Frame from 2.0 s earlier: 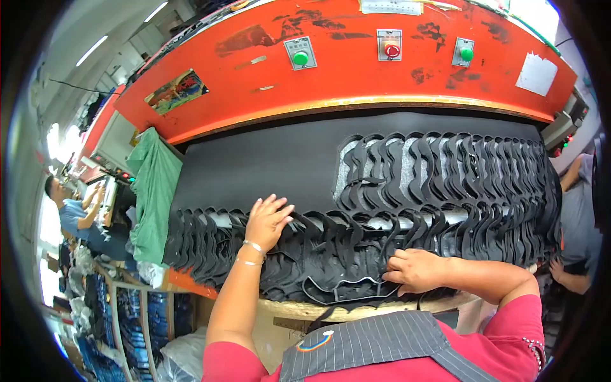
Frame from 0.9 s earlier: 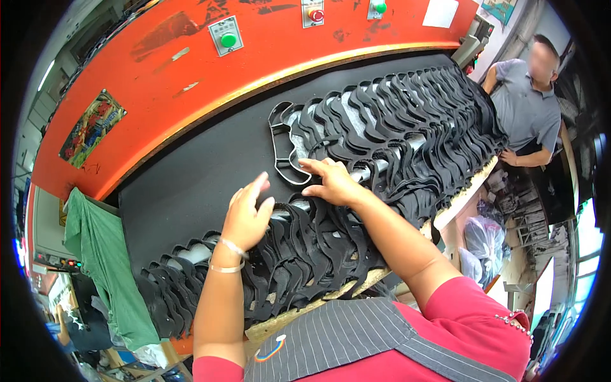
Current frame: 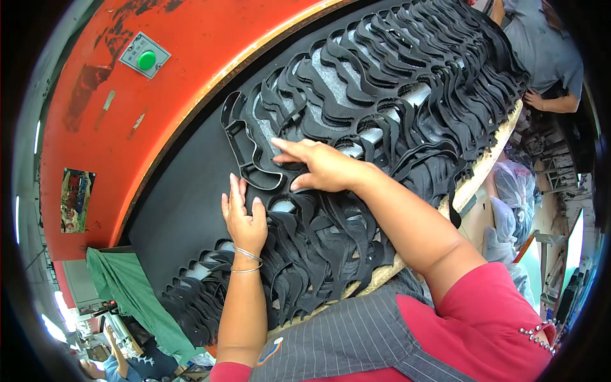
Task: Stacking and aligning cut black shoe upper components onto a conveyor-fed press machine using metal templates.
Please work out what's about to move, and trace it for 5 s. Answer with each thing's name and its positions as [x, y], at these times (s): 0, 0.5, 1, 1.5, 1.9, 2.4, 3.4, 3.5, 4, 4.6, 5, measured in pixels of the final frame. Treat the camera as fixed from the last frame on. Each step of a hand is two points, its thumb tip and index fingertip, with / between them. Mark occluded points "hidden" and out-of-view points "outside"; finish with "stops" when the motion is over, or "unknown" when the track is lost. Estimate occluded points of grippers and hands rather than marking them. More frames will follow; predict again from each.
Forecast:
curved metal cutting die: [248, 141] [250, 159] [265, 203] hidden hidden hidden [301, 141] [293, 152] [317, 284] [224, 191] [211, 175]
large pale cutting board: [382, 275] [387, 277] [409, 296] [409, 296] [427, 259] [415, 256] [379, 291] stops
layered black fabric sheet: [296, 181] [295, 181] [339, 259] [339, 259] [360, 245] [341, 229] [297, 188] stops
stack of black cut pieces: hidden hidden hidden hidden hidden hidden [336, 136] [331, 146] [328, 259] [286, 272] [286, 272]
left hand: [257, 201]/[231, 174] [262, 209]/[238, 182] [229, 234]/[223, 218] [225, 290]/[227, 307] [306, 342]/[302, 341] [307, 335]/[303, 330] [253, 215]/[250, 197] [245, 213]/[256, 195] [350, 317]/[305, 285] [237, 247]/[227, 230] [230, 236]/[224, 220]
right hand: [295, 190]/[273, 139] [289, 204]/[273, 179] [396, 66]/[394, 24] unknown

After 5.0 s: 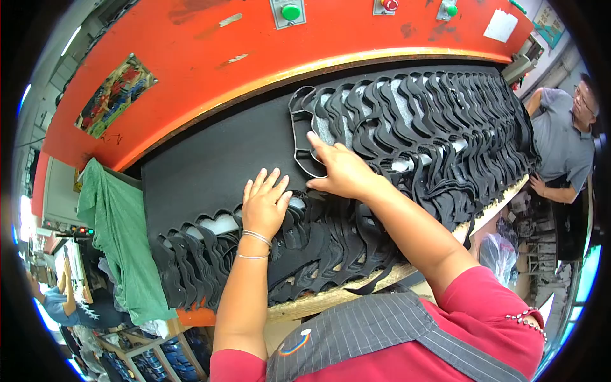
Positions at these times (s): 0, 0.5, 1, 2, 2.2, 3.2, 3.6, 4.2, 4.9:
curved metal cutting die: [305, 132] [311, 123] [311, 129] hidden hidden [305, 137] [300, 137] [329, 172] [395, 230]
large pale cutting board: [387, 279] [387, 279] [401, 268] [429, 272] [434, 263] [391, 286] stops
layered black fabric sheet: [334, 186] [334, 186] [345, 169] [394, 234] [383, 234] [322, 209] stops
stack of black cut pieces: hidden hidden hidden hidden hidden hidden hidden [334, 164] [293, 248]
left hand: [288, 195]/[286, 178] [298, 173]/[292, 141] [301, 174]/[293, 141] [329, 295]/[323, 297] [329, 306]/[322, 304] [273, 209]/[274, 192] unknown
right hand: [316, 185]/[316, 138] [321, 180]/[318, 150] [324, 183]/[319, 150] [462, 214]/[465, 177] [385, 301]/[387, 279] [297, 175]/[311, 161] [291, 174]/[310, 160] [356, 233]/[358, 198] [419, 281]/[420, 267]

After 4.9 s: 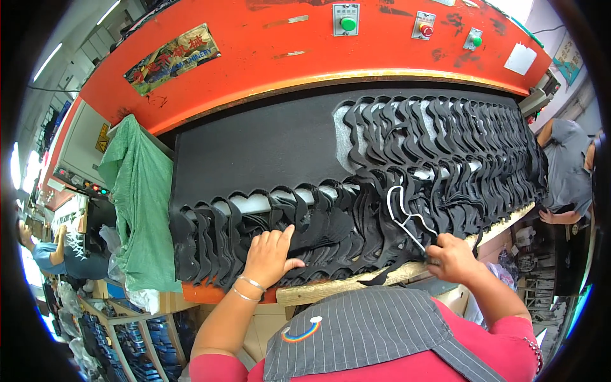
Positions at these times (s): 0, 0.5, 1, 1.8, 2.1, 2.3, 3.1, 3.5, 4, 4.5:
curved metal cutting die: [411, 222] hidden hidden [397, 215] [397, 215] [397, 215] [315, 135] [318, 126] [319, 126] [323, 143]
layered black fabric sheet: [353, 186] [353, 186] [326, 189] [334, 192] [350, 183] stops
stack of black cut pieces: [310, 234] [299, 238] stops
left hand: [307, 267]/[294, 236] [248, 199]/[246, 186] [235, 193]/[234, 180] [234, 192]/[239, 172] [247, 188]/[254, 168] [293, 181]/[296, 164] [313, 185]/[299, 155] [314, 178]/[302, 141] [313, 178]/[302, 141] [301, 157]/[285, 131]
right hand: [429, 270]/[431, 255] [334, 187]/[333, 156] [321, 163]/[343, 153] [318, 156]/[336, 156] [350, 184]/[365, 155] [412, 250]/[427, 220] [317, 178]/[328, 156] [325, 177]/[332, 154] [325, 176]/[330, 154] [402, 135]/[415, 107]

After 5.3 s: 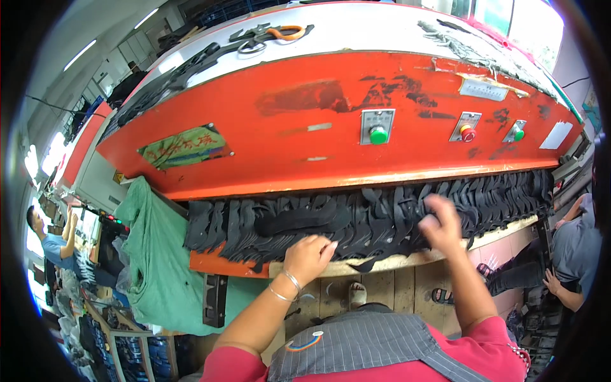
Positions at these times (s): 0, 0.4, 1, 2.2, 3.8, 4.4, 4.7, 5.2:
curved metal cutting die: hidden hidden [330, 175] [369, 175] [389, 186] stops
large pale cutting board: [406, 261] [407, 264] [391, 263] stops
layered black fabric sheet: [368, 220] [351, 234] [361, 188] stops
orange-handled scissors: [270, 37] hidden hidden hidden [329, 8] [378, 195] [346, 210] [337, 212]
stack of black cut pieces: hidden hidden hidden [367, 178] [386, 183] stops
curved black fabric strip: hidden hidden hidden [306, 164] [332, 163] [297, 159] stops
left hand: [336, 245]/[330, 248] [322, 269]/[315, 270] [314, 206]/[312, 195] [293, 157]/[299, 155] [341, 180]/[326, 165] [320, 170]/[312, 174] [314, 171]/[314, 178] [315, 172]/[315, 178]
right hand: [424, 223]/[432, 202] [339, 286]/[348, 272] [317, 188]/[330, 179] [369, 186]/[381, 177] [317, 1]/outside [383, 200]/[370, 204] [351, 205]/[341, 218] [349, 200]/[331, 221]

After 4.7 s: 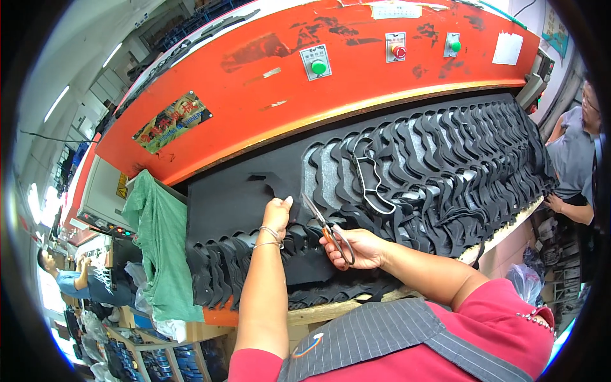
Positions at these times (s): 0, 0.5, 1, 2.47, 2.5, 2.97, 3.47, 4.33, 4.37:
curved metal cutting die: [370, 177] [370, 177] [370, 177] [391, 185] [395, 188] [438, 224] [394, 244] [405, 265] [407, 261]
stack of black cut pieces: [369, 178] [369, 178] [369, 178] [388, 181] [390, 182] [421, 219] [353, 233] [310, 262] [303, 251]
curved black fabric strip: [273, 184] [273, 186] [265, 189] [309, 251] [309, 251] [309, 251] hidden hidden hidden
left hand: [289, 196]/[290, 204] [290, 197]/[292, 205] [276, 196]/[276, 200] [284, 217]/[286, 199] [285, 213]/[288, 194] [342, 196]/[349, 176] [393, 239]/[396, 225] [334, 290]/[319, 249] [337, 282]/[320, 236]
right hand: [333, 222]/[324, 242] [329, 216]/[313, 250] [318, 235]/[338, 255] [393, 193]/[393, 188] [402, 190]/[397, 190] [450, 236]/[439, 235] [386, 299]/[387, 271] [420, 285]/[418, 273] [419, 285]/[417, 273]

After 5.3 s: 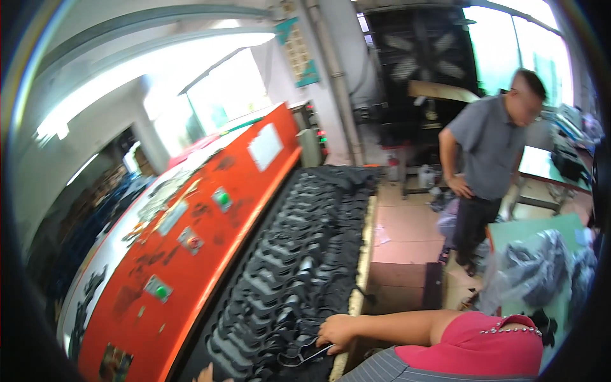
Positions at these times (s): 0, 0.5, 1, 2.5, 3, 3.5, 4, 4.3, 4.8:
curved metal cutting die: [305, 351] [302, 346] [301, 339] [310, 353] [311, 352] [309, 354] [305, 348] [301, 345] [301, 337]
left hand: outside/[213, 367] outside outside outside outside outside/[244, 381] outside/[246, 376] outside/[240, 375] outside/[238, 368]
right hand: [331, 354]/[318, 346] [327, 345]/[317, 337] [325, 339]/[319, 330] [334, 350]/[328, 342] [335, 349]/[329, 341] [333, 351]/[328, 343] [332, 346]/[325, 338] [327, 344]/[320, 336] [325, 338]/[321, 330]

